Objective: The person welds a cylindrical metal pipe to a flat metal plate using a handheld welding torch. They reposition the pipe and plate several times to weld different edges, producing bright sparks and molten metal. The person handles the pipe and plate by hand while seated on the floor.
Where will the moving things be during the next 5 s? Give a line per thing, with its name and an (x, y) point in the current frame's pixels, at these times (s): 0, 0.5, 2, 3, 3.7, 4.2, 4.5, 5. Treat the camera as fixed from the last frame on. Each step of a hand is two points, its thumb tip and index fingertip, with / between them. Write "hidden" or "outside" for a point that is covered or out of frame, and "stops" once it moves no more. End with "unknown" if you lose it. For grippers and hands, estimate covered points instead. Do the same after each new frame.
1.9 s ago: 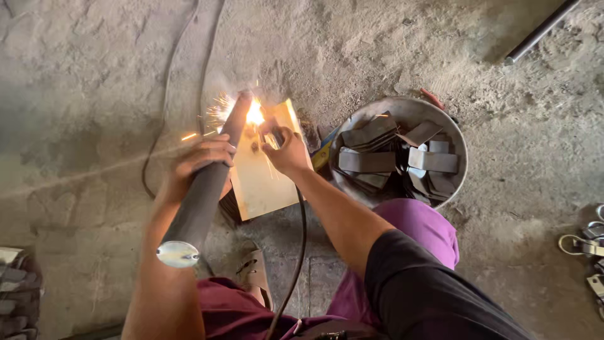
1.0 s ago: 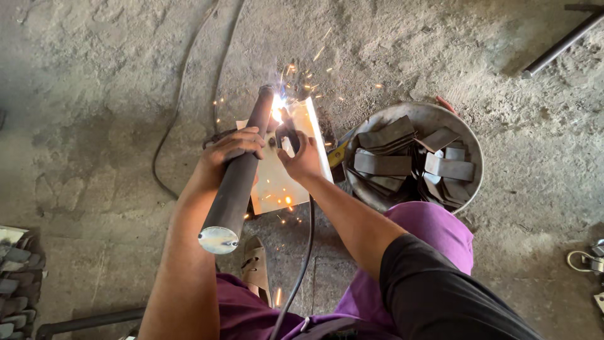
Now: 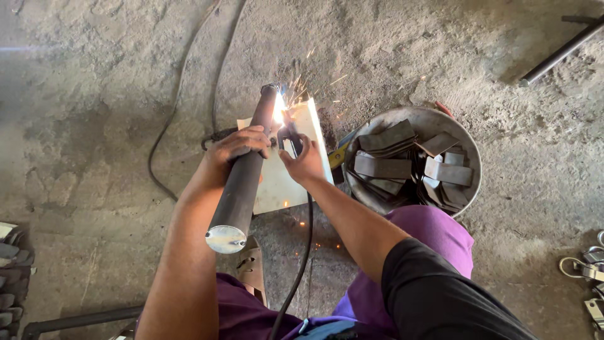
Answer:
metal pipe with welded plate: (259, 157) (258, 158) (258, 153) (407, 92) outside stops
black welding electrode holder: (291, 136) (290, 137) (290, 140) (571, 211) (507, 167) (373, 193) (378, 179) (386, 164)
left hand: (263, 173)/(265, 153) (259, 172)/(263, 154) (259, 166)/(261, 151) (365, 29)/(351, 6) (270, 167)/(269, 149) (229, 195)/(224, 179) (236, 205)/(234, 190) (326, 197)/(327, 195)
right hand: (281, 153)/(301, 135) (280, 154)/(299, 137) (281, 155)/(300, 135) (600, 216)/(560, 208) (468, 193)/(485, 161) (384, 201)/(376, 172) (381, 196)/(379, 158) (373, 188)/(384, 157)

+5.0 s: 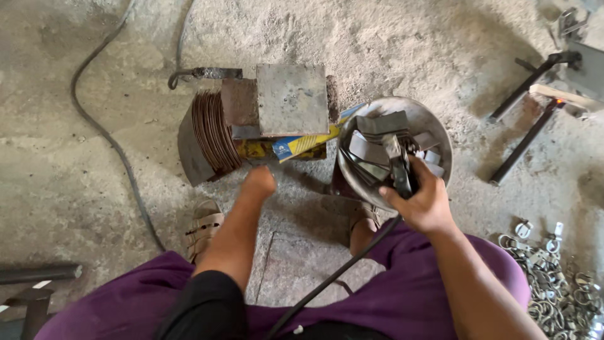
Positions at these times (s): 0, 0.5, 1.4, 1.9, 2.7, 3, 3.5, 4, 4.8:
black welding electrode holder: (401, 170) (392, 179) (338, 183) (358, 217) (382, 165) (299, 231) (374, 165) (490, 212) (474, 264)
thin welding electrode rod: hidden hidden hidden (296, 238) (305, 187) (175, 227) (319, 72) (437, 129) (441, 171)
left hand: (274, 179)/(272, 177) (270, 169)/(269, 173) (144, 280)/(145, 275) (268, 287)/(264, 276) (245, 261)/(237, 246) (69, 304)/(22, 298) outside outside unknown
right hand: (384, 190)/(397, 162) (376, 198)/(389, 165) (327, 202)/(325, 173) (346, 238)/(353, 214) (376, 180)/(373, 162) (311, 252)/(286, 226) (340, 140)/(340, 152) (486, 188)/(478, 194) (478, 253)/(471, 250)

